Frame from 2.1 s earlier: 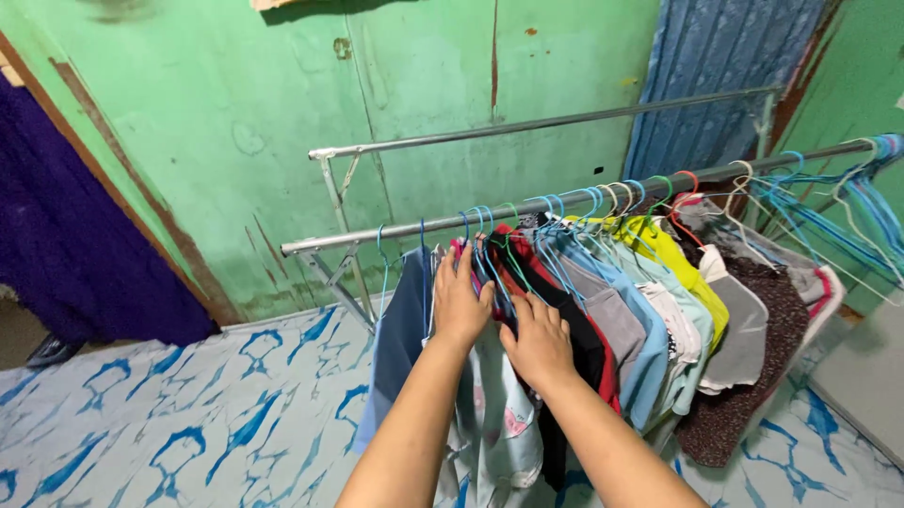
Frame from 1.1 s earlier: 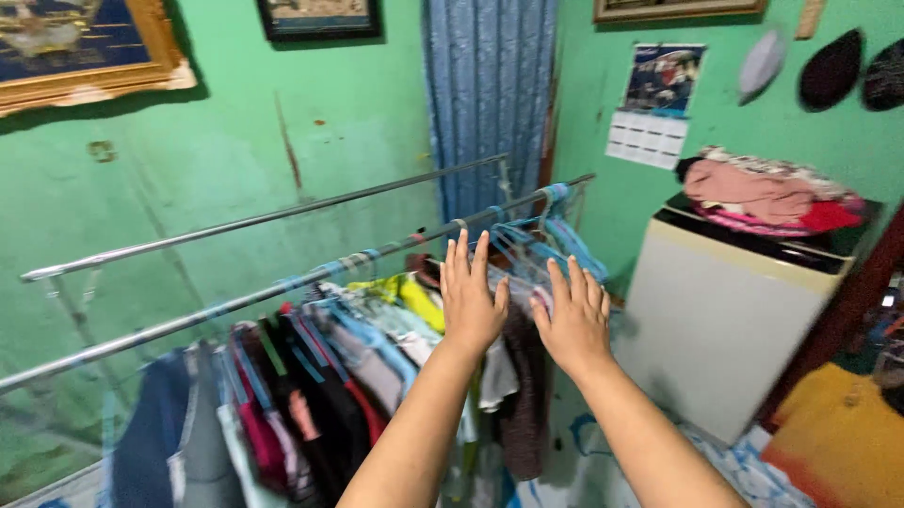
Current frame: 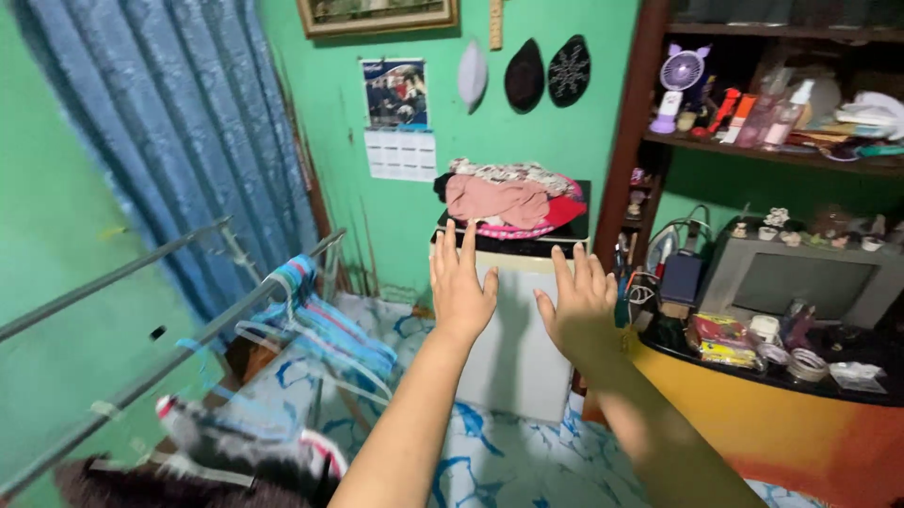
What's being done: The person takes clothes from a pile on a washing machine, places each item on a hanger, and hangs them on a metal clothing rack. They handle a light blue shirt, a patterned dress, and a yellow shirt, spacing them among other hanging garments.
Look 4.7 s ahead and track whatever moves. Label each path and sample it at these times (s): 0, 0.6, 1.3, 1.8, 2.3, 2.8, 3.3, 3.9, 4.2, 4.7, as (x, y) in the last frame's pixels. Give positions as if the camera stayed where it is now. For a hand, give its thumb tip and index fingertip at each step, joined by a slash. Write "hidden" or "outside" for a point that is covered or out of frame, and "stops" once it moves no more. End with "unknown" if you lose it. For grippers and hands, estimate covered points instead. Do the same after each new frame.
white floral patterned dress: (514, 174) (514, 174) (514, 174) (514, 174) (514, 174) (504, 157) (516, 132) (486, 194) (477, 244) (521, 326)
left hand: (495, 273)/(473, 224) (554, 216)/(537, 178) (545, 169)/(530, 140) (525, 160)/(512, 137) (518, 183)/(500, 164) (525, 185)/(498, 158) (521, 126)/(521, 113) (479, 176)/(476, 172) (461, 230)/(442, 240) (511, 291)/(507, 293)
right hand: (537, 293)/(556, 248) (573, 234)/(588, 195) (562, 184)/(572, 155) (539, 165)/(549, 143) (523, 174)/(531, 153) (537, 129)/(534, 129) (567, 96)/(556, 96) (516, 162)/(511, 171) (518, 176)/(496, 196) (525, 236)/(528, 266)

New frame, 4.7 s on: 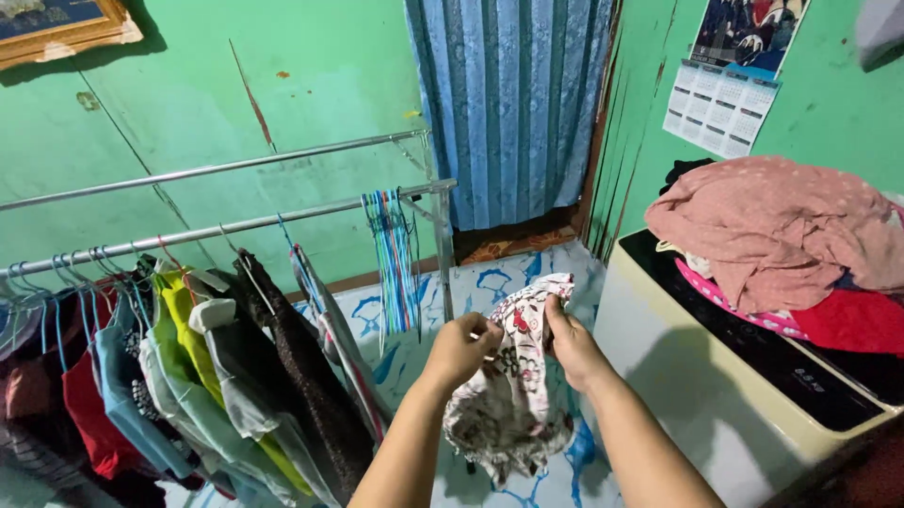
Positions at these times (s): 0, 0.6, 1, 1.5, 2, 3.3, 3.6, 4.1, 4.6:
white floral patterned dress: (511, 381) (523, 401) (512, 388) (500, 370) (495, 407) (490, 373) (512, 383) (475, 422) (478, 396)
left hand: (497, 337)/(499, 337) (464, 332)/(472, 333) (457, 320)/(469, 321) (416, 316)/(430, 310) (447, 320)/(458, 309) (473, 378)/(440, 337) (460, 365)/(467, 365) (436, 322)/(436, 346) (405, 336)/(386, 335)
right hand: (555, 291)/(535, 327) (560, 318)/(560, 351) (592, 327)/(588, 336) (555, 358)/(565, 327) (513, 376)/(527, 354) (530, 297)/(528, 296) (562, 283)/(562, 275) (503, 386)/(510, 362) (525, 334)/(513, 331)

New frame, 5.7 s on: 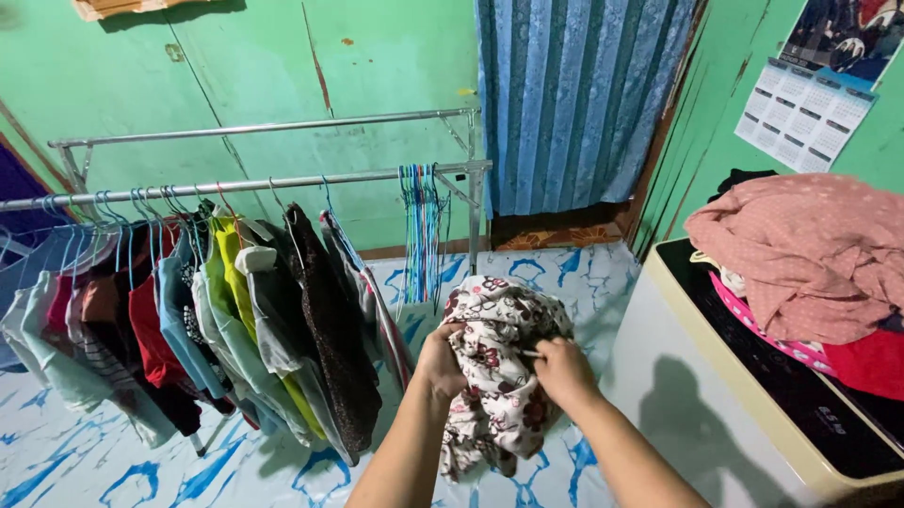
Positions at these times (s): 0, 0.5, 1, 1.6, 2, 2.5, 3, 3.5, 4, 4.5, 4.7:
white floral patterned dress: (500, 367) (510, 359) (523, 395) (485, 383) (517, 365) (499, 378) (493, 391) (509, 359) (502, 385) (503, 378) (507, 385)
left hand: (465, 324)/(474, 329) (433, 348)/(411, 342) (466, 326)/(475, 328) (440, 311)/(441, 311) (507, 358)/(475, 305) (443, 338)/(454, 337) (445, 337)/(425, 332) (483, 370)/(486, 365) (465, 322)/(471, 310) (467, 320)/(467, 318) (492, 371)/(468, 357)
right hand: (539, 361)/(539, 363) (592, 308)/(585, 298) (578, 313)/(576, 298) (539, 344)/(536, 349) (560, 310)/(550, 321) (543, 328)/(564, 311) (537, 327)/(528, 329) (570, 308)/(564, 310) (529, 361)/(528, 315) (517, 331)/(516, 328) (514, 328)/(510, 323)

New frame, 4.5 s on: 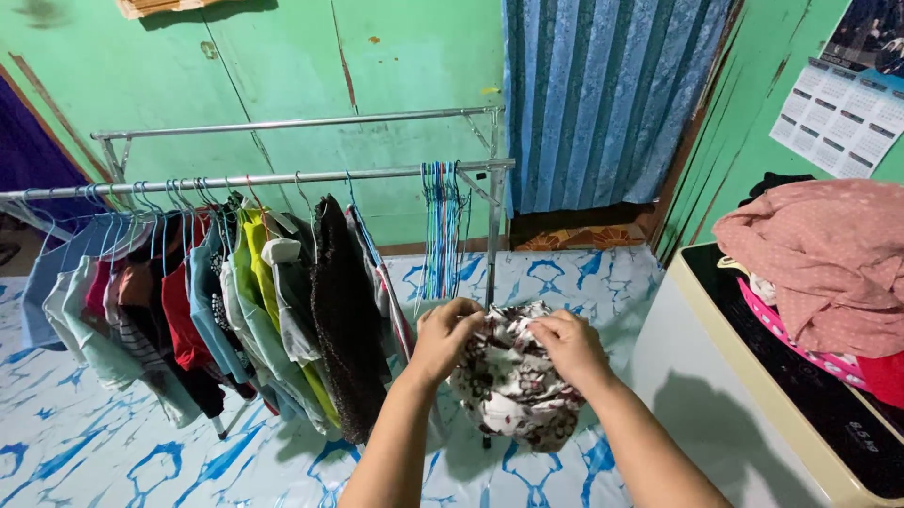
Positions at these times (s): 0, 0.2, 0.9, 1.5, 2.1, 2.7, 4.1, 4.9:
white floral patterned dress: (517, 375) (520, 383) (494, 373) (475, 391) (488, 391) (483, 393) (339, 402) (262, 402)
left hand: (482, 316)/(482, 314) (506, 367)/(482, 353) (442, 289)/(446, 294) (476, 331)/(468, 338) (429, 302)/(459, 318) (422, 316)/(412, 317) (316, 309)/(321, 304) (227, 296)/(201, 273)
right hand: (532, 329)/(531, 327) (530, 326)/(525, 321) (559, 357)/(566, 357) (521, 325)/(512, 311) (538, 297)/(540, 303) (513, 300)/(520, 288) (341, 383)/(339, 384) (306, 384)/(308, 338)

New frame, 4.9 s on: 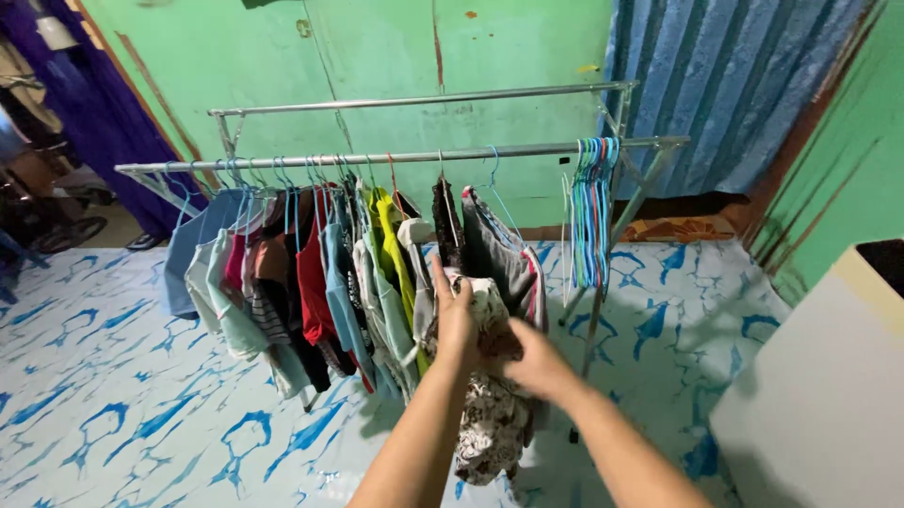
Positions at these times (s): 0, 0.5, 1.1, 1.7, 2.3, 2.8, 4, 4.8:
white floral patterned dress: (489, 388) (457, 334) (548, 367) (595, 367) (547, 343) (531, 347) (538, 342) (543, 329)
dark blue wire hanger: hidden hidden hidden hidden hidden (592, 213) (586, 194) (595, 194)
left hand: (468, 279)/(431, 254) (511, 277)/(449, 261) (486, 316)/(486, 312) (538, 290)/(533, 294) (533, 272)/(535, 285) (530, 274)/(526, 284) (546, 265)/(541, 286) (544, 262)/(537, 283)
right hand: (514, 372)/(508, 325) (507, 342)/(499, 315) (591, 308)/(594, 294) (596, 285)/(592, 275) (592, 279)/(594, 282) (602, 269)/(599, 268) (597, 241)/(592, 249) (619, 234)/(612, 246)

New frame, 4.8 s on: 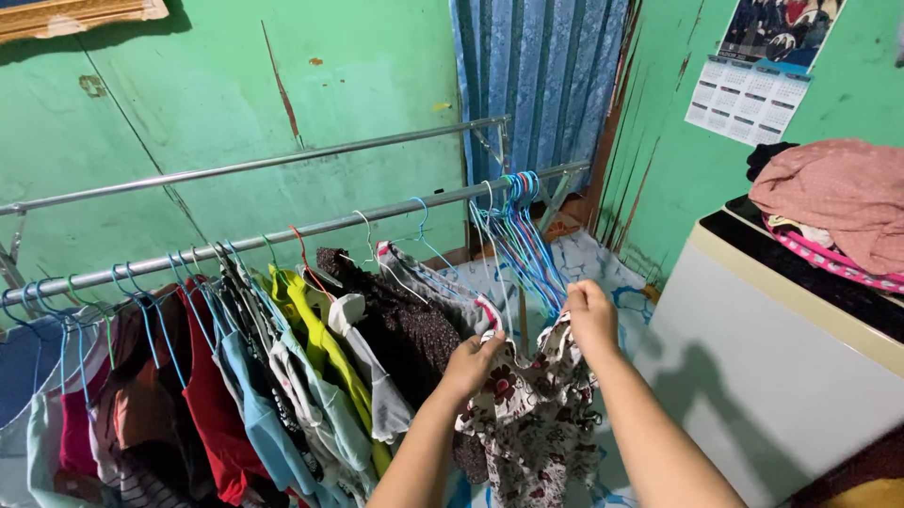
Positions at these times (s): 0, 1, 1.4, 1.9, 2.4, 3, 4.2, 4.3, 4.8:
white floral patterned dress: (525, 412) (655, 461) (665, 476) (688, 483) (699, 491) (632, 467) (635, 497) outside (642, 491)
dark blue wire hanger: (534, 251) (634, 260) (653, 275) (664, 281) (675, 302) (655, 380) (702, 424) (705, 409) (688, 406)
left hand: (506, 336)/(499, 357) (618, 303)/(636, 315) (620, 312)/(636, 335) (629, 341)/(637, 357) (652, 356)/(645, 363) (628, 345)/(622, 360) (700, 423)/(693, 413) (727, 445)/(720, 428) (608, 348)/(618, 377)
right hand: (571, 288)/(565, 300) (763, 378)/(755, 388) (738, 411)/(733, 404) (734, 391)/(711, 342) (747, 342)/(718, 366) (710, 374)/(716, 380) (713, 369)/(698, 366) (722, 366)/(708, 356) (749, 382)/(749, 362)

